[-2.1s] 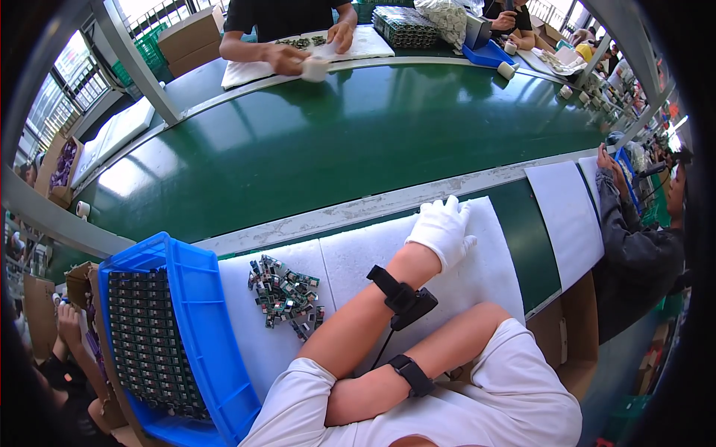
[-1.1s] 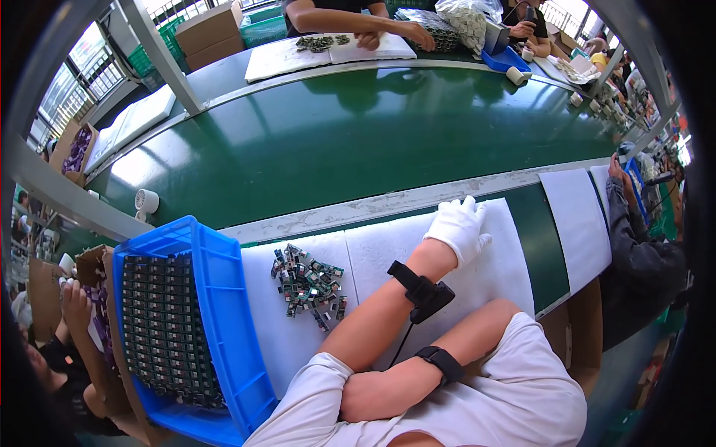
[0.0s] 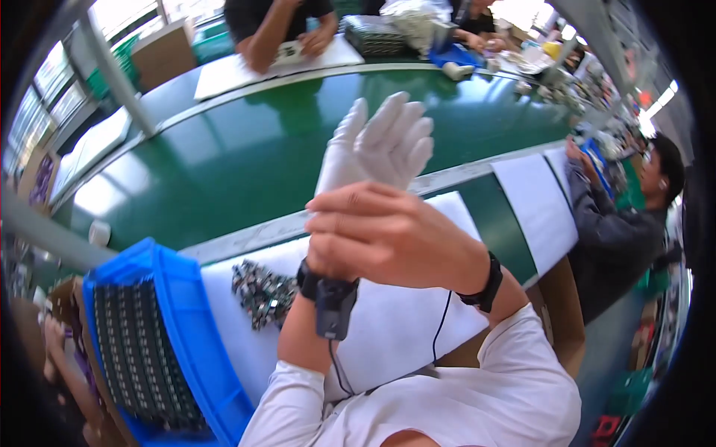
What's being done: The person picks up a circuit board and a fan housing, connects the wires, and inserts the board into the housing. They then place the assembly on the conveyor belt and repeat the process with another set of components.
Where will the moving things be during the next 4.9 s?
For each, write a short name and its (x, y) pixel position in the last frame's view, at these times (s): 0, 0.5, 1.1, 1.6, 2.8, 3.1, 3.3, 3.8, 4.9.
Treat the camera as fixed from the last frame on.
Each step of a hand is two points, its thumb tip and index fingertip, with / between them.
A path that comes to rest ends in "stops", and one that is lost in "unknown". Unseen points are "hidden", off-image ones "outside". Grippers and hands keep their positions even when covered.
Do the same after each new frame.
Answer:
left hand: (362, 101)/(415, 102) (375, 126)/(412, 124) (381, 129)/(410, 125) (381, 131)/(414, 131) (384, 132)/(410, 130) stops
right hand: (341, 250)/(332, 233) (362, 251)/(335, 242) (362, 253)/(336, 250) (363, 253)/(337, 251) (360, 255)/(338, 251) (366, 258)/(337, 253) (365, 256)/(337, 254) (364, 256)/(337, 256) (365, 258)/(338, 260)

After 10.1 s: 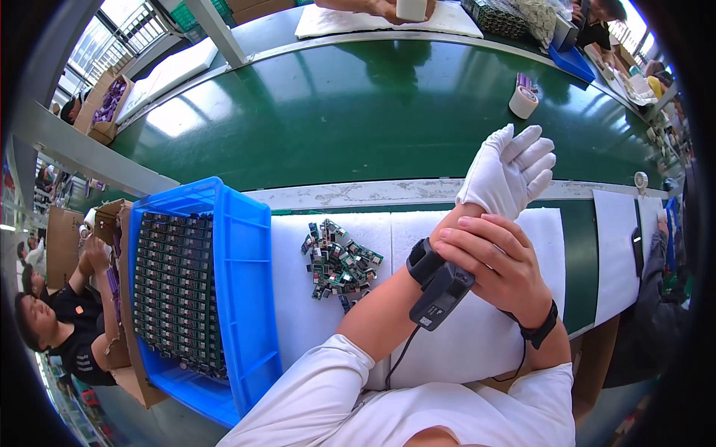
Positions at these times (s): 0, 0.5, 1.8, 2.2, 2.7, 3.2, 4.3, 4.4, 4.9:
white handheld fan housing with purple battery and wired circuit board: (524, 98) (524, 98) (524, 98) (524, 98) (524, 98) hidden (590, 153) (568, 121) (519, 95)
left hand: (505, 127)/(531, 129) (514, 131)/(540, 135) (514, 132)/(541, 134) (514, 132)/(540, 134) (511, 128)/(538, 130) (468, 101)/(496, 99) (563, 132)/(561, 176) (541, 114)/(549, 163) (492, 111)/(527, 136)
right hand: (457, 260)/(438, 250) (461, 260)/(444, 251) (464, 258)/(445, 249) (462, 259)/(445, 250) (463, 258)/(438, 250) (522, 161)/(531, 133) (633, 164)/(620, 127) (590, 156)/(606, 122) (423, 258)/(423, 246)

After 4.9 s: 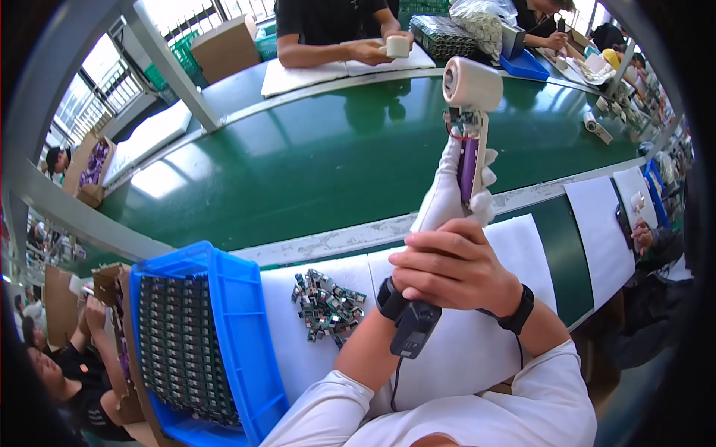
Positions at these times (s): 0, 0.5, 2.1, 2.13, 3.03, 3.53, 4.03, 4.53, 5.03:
white handheld fan housing with purple battery and wired circuit board: (470, 121) (470, 131) (440, 132) (440, 133) (433, 86) (488, 300) (481, 311) (475, 311) (485, 314)
left hand: (446, 142)/(484, 157) (450, 149)/(483, 170) (424, 155)/(466, 158) (424, 154)/(466, 157) (430, 137)/(489, 140) (453, 308)/(449, 321) (460, 325)/(459, 306) (450, 303)/(447, 301) (453, 320)/(452, 306)
right hand: (404, 288)/(401, 278) (410, 296)/(413, 285) (401, 286)/(395, 281) (401, 286)/(395, 282) (403, 351)/(407, 347) (489, 321)/(492, 300) (481, 319)/(482, 296) (480, 320)/(478, 302) (490, 335)/(496, 330)

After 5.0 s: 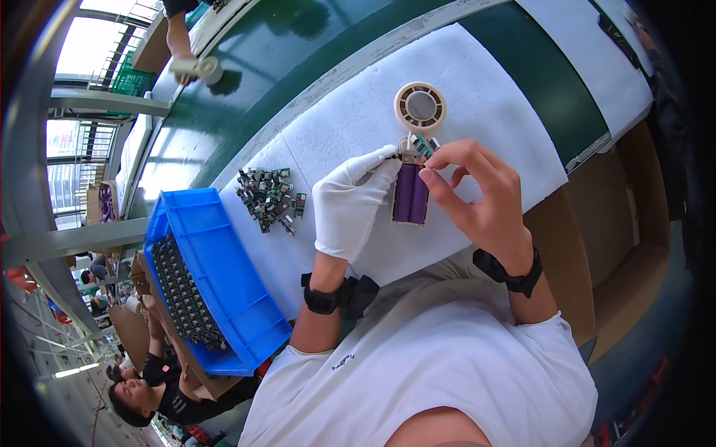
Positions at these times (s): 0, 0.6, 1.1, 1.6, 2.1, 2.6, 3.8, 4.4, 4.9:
white handheld fan housing with purple battery and wired circuit board: (416, 149) (437, 144) (436, 151) (451, 140) (454, 136) (456, 146) stops
left hand: (393, 168)/(389, 153) (415, 167)/(414, 154) (415, 171)/(416, 156) (443, 162)/(445, 144) (445, 149)/(445, 140) (451, 154)/(448, 145) (455, 155)/(452, 144) (447, 158)/(446, 146) (416, 150)/(415, 132)
right hand: (431, 173)/(435, 164) (445, 165)/(435, 146) (447, 174)/(435, 162) (456, 158)/(454, 143) (474, 156)/(467, 140) (478, 156)/(476, 123) (473, 158)/(470, 134) (470, 154)/(466, 134) (458, 152)/(457, 137)

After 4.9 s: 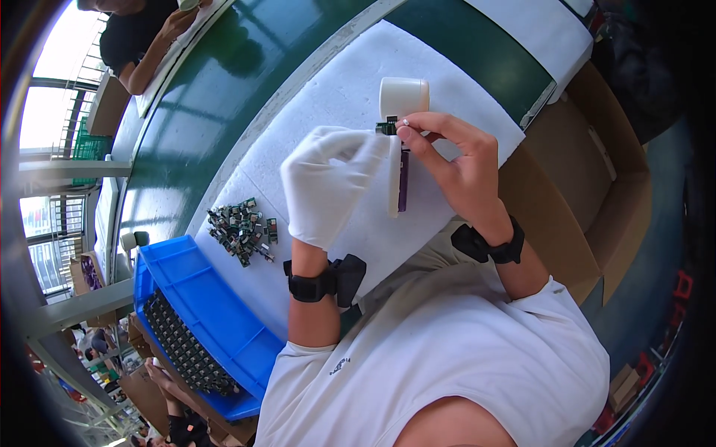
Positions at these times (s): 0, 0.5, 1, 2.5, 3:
white handheld fan housing with purple battery and wired circuit board: (401, 134) (400, 135) (399, 126) (390, 105) (384, 102)
left hand: (368, 149)/(363, 132) (384, 154)/(380, 129) (385, 139)/(379, 119) (380, 136)/(373, 115) (379, 130)/(374, 114)
right hand: (408, 139)/(404, 125) (416, 147)/(410, 138) (415, 132)/(415, 125) (391, 119)/(399, 117) (388, 115)/(395, 117)

